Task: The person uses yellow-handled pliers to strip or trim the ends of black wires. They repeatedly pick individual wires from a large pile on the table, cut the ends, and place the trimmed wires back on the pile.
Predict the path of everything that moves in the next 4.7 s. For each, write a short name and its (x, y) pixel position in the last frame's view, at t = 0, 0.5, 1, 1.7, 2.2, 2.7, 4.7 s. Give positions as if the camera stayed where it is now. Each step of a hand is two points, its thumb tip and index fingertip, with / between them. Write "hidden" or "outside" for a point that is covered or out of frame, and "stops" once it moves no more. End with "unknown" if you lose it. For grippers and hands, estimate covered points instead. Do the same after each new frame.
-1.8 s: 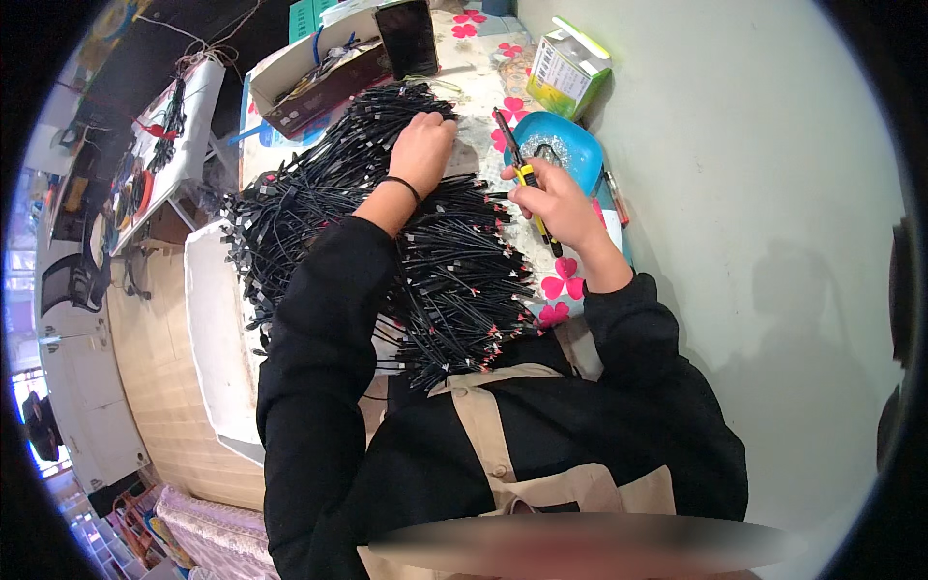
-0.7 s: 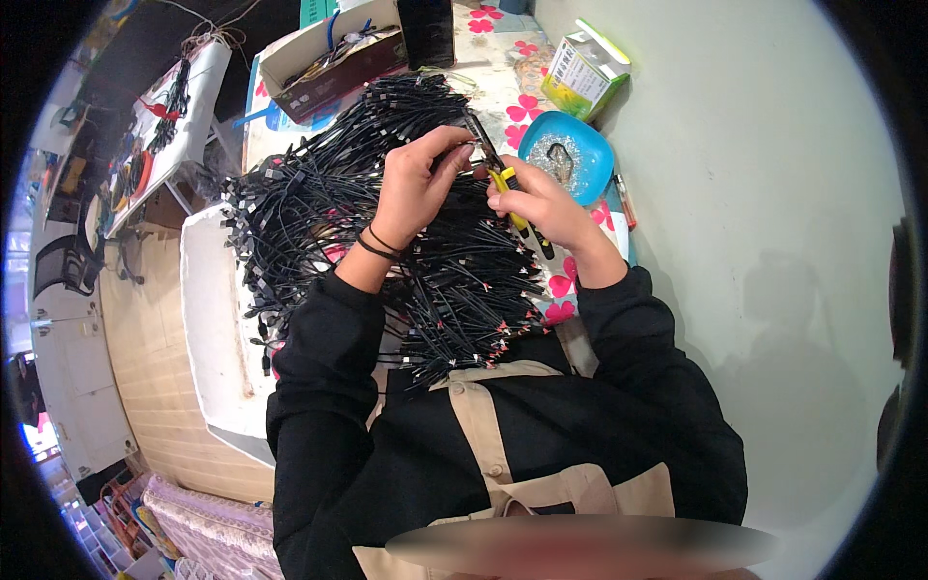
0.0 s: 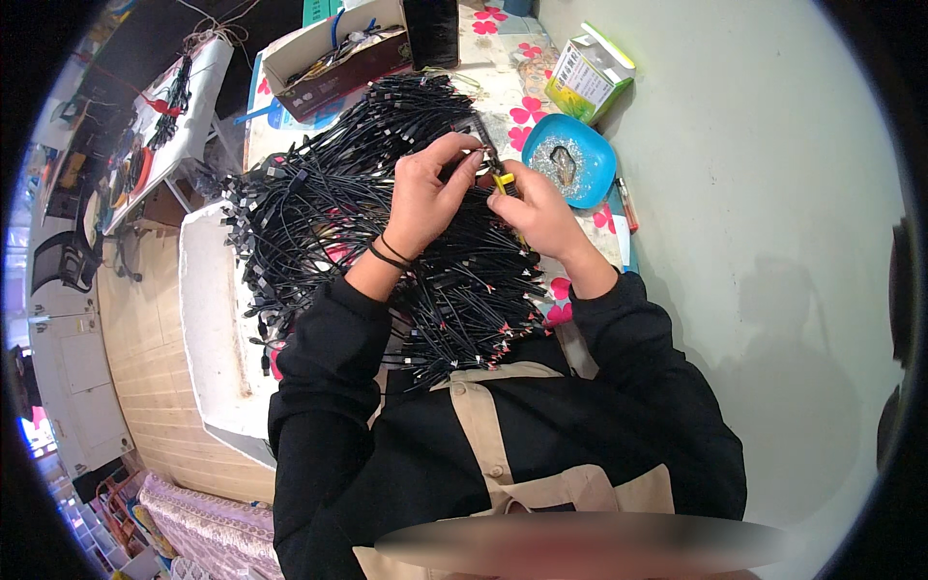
yellow-handled pliers: (503, 178) (498, 181) (558, 166) (517, 174) (505, 179) (509, 183) (525, 164)
black cable: (452, 164) (467, 167) (488, 206) hidden hidden hidden hidden
left hand: (478, 156)/(477, 148) (475, 157)/(473, 146) (482, 207)/(480, 200) (472, 145)/(473, 136) (476, 158)/(475, 147) (476, 157)/(478, 152) (485, 140)/(488, 125)
right hand: (487, 202)/(488, 181) (486, 205)/(491, 192) (541, 180)/(527, 167) (506, 193)/(493, 183) (493, 205)/(493, 184) (500, 207)/(491, 179) (515, 186)/(501, 173)

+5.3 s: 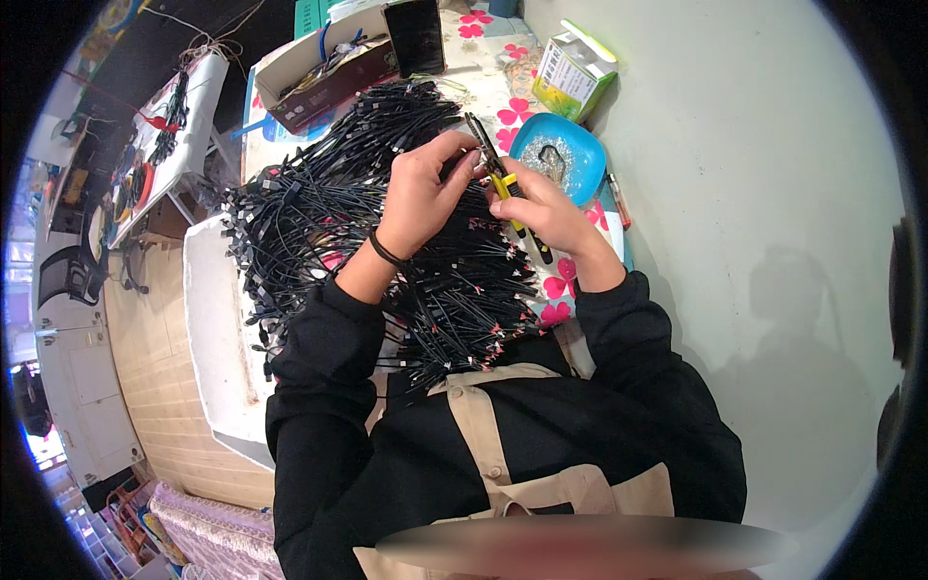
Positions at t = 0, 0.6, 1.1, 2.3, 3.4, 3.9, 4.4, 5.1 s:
yellow-handled pliers: (503, 180) (502, 182) (503, 180) (552, 174) (530, 186) (517, 193) (526, 230) (511, 257)
black cable: (452, 162) (454, 168) (455, 168) (506, 234) hidden hidden hidden hidden
black cable: hidden hidden hidden hidden hidden (426, 169) (413, 215) (459, 232)
left hand: (475, 158)/(473, 147) (477, 162)/(476, 153) (478, 160)/(474, 151) (492, 234)/(492, 223) (420, 126)/(416, 125) (427, 149)/(438, 154) (425, 204)/(421, 201) (471, 227)/(474, 213)
right hand: (492, 204)/(479, 179) (488, 207)/(480, 184) (490, 206)/(483, 195) (537, 194)/(526, 177) (518, 205)/(509, 191) (507, 215)/(494, 199) (515, 255)/(497, 229) (503, 285)/(486, 242)

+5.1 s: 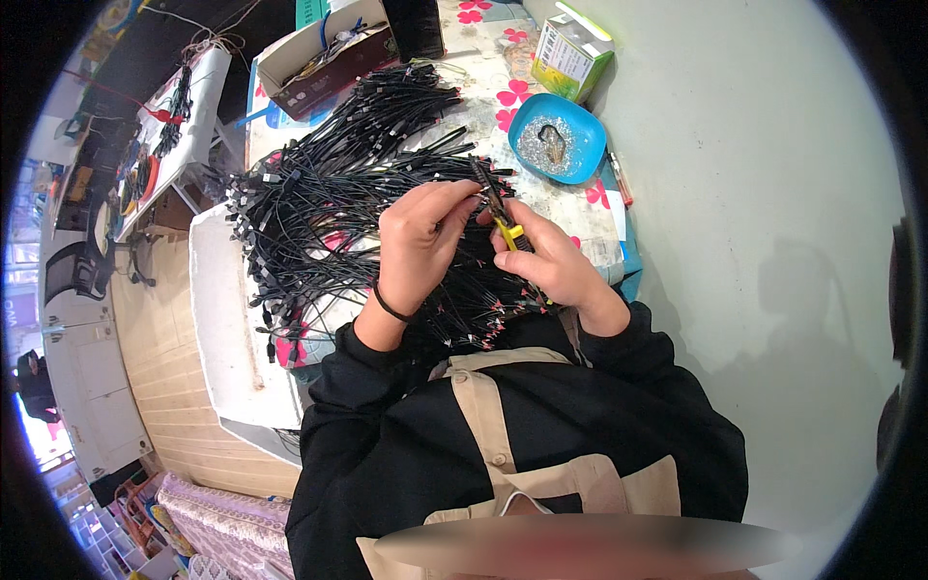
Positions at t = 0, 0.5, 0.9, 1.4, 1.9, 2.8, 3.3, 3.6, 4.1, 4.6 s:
yellow-handled pliers: (510, 232) (515, 230) (504, 229) (505, 226) (541, 199) (534, 211) (517, 215) (515, 220) (500, 221) (503, 219)
black cable: hidden hidden hidden hidden hidden (409, 133) (359, 188) (456, 189) (467, 192) (473, 198)
left hand: (469, 202)/(472, 188) (477, 201)/(476, 186) (472, 192)/(471, 175) (479, 201)/(475, 185) (429, 126)/(429, 122) (381, 117)/(398, 102) (352, 152)/(376, 149) (458, 192)/(461, 177) (463, 191)/(464, 180) (466, 195)/(468, 183)
right hand: (502, 260)/(485, 219) (503, 251)/(496, 219) (489, 254)/(484, 216) (495, 244)/(490, 225) (527, 218)/(517, 196) (521, 233)/(507, 207) (505, 240)/(494, 214) (501, 247)/(492, 218) (485, 249)/(483, 219) (493, 241)/(490, 219)

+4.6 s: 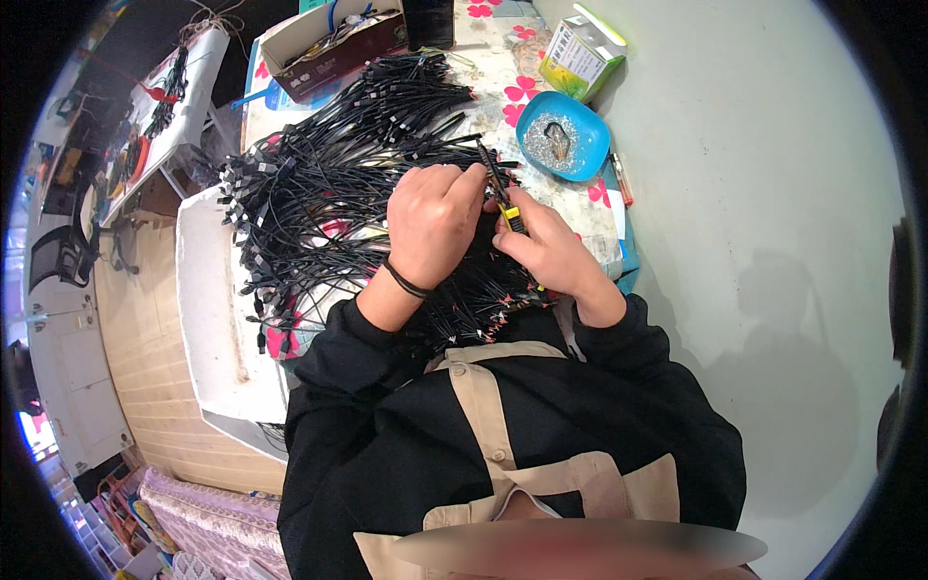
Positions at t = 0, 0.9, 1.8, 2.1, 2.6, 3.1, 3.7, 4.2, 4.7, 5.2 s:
yellow-handled pliers: (510, 212) (490, 112) (478, 132) (477, 132) (483, 134) (493, 128) (495, 141) (536, 148) (515, 199) (522, 206)
black cable: (484, 188) (525, 233) hidden hidden hidden hidden hidden hidden hidden hidden
black cable: hidden hidden hidden hidden hidden hidden (420, 72) (434, 136) (469, 165) (473, 184)
left hand: (477, 186)/(480, 173) (522, 236)/(528, 217) (428, 119)/(427, 119) (425, 113)/(424, 113) (438, 112)/(430, 113) (453, 101)/(448, 99) (413, 49)/(412, 46) (435, 133)/(433, 122) (479, 162)/(477, 150) (492, 172)/(489, 161)
right hand: (500, 233)/(496, 212) (485, 132)/(481, 114) (471, 151)/(478, 151) (472, 152)/(476, 155) (473, 150)/(469, 144) (492, 146)/(487, 143) (486, 158)/(487, 156) (522, 165)/(514, 135) (505, 229)/(485, 192) (510, 236)/(502, 189)

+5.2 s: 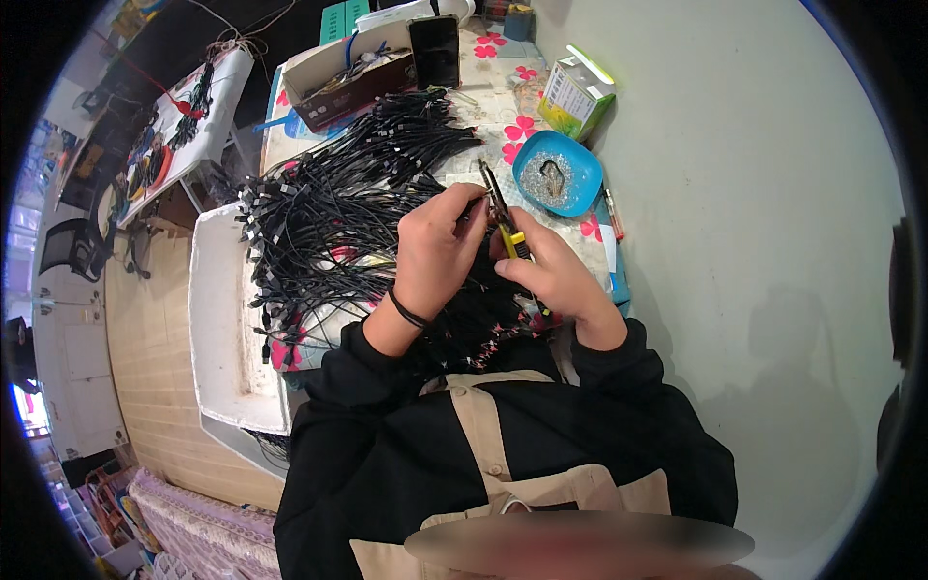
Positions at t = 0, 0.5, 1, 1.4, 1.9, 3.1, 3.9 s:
yellow-handled pliers: (512, 238) (513, 237) (538, 229) (553, 228) (539, 215) (506, 207) (505, 205)
black cable: (465, 216) (476, 217) (510, 225) hidden hidden hidden hidden
black cable: hidden hidden hidden hidden (442, 114) (462, 179) (477, 172)
left hand: (483, 205)/(480, 196) (486, 213)/(483, 203) (504, 245)/(511, 228) (464, 134)/(461, 125) (453, 113)/(459, 99) (470, 178)/(473, 169) (480, 174)/(479, 166)
right hand: (499, 265)/(494, 222) (500, 262)/(499, 229) (528, 249)/(519, 231) (541, 246)/(532, 227) (524, 232)/(515, 214) (491, 230)/(483, 206) (488, 230)/(494, 203)

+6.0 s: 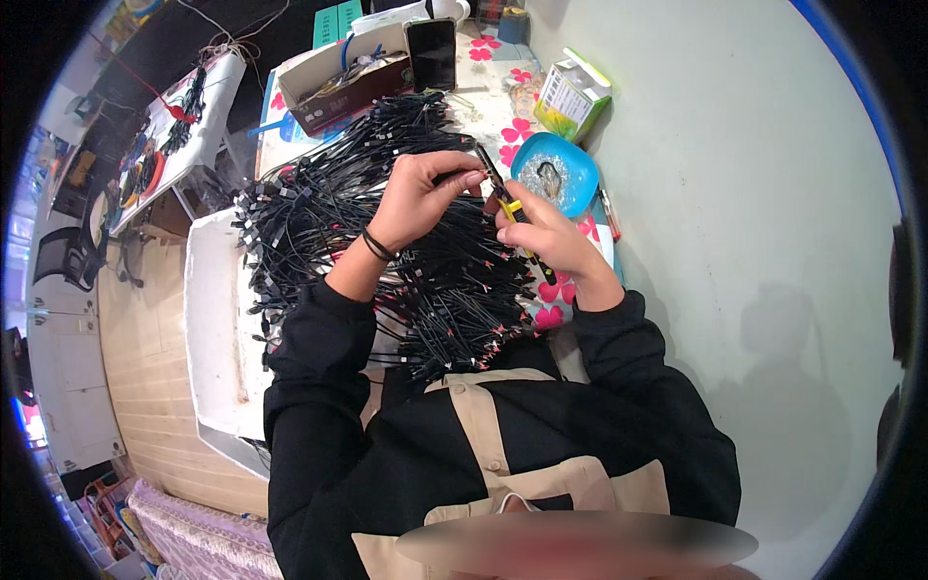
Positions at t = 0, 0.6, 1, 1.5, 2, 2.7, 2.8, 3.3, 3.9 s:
yellow-handled pliers: (512, 206) (506, 201) (508, 205) (544, 195) (535, 196) (513, 208) (513, 209) (512, 204) (533, 202)
black cable: hidden hidden hidden hidden (463, 133) (451, 179) (452, 180) (465, 180) (497, 213)
left hand: (478, 178)/(481, 171) (479, 173)/(476, 163) (482, 174)/(479, 163) (468, 151)/(466, 145) (472, 139)/(478, 130) (477, 178)/(478, 169) (478, 179)/(479, 171) (481, 173)/(480, 163) (498, 214)/(494, 204)
right hand: (502, 234)/(488, 209) (494, 227)/(486, 206) (494, 227)/(489, 211) (533, 214)/(523, 199) (524, 213)/(514, 200) (504, 235)/(487, 204) (503, 236)/(490, 208) (503, 227)/(491, 214) (520, 220)/(512, 209)

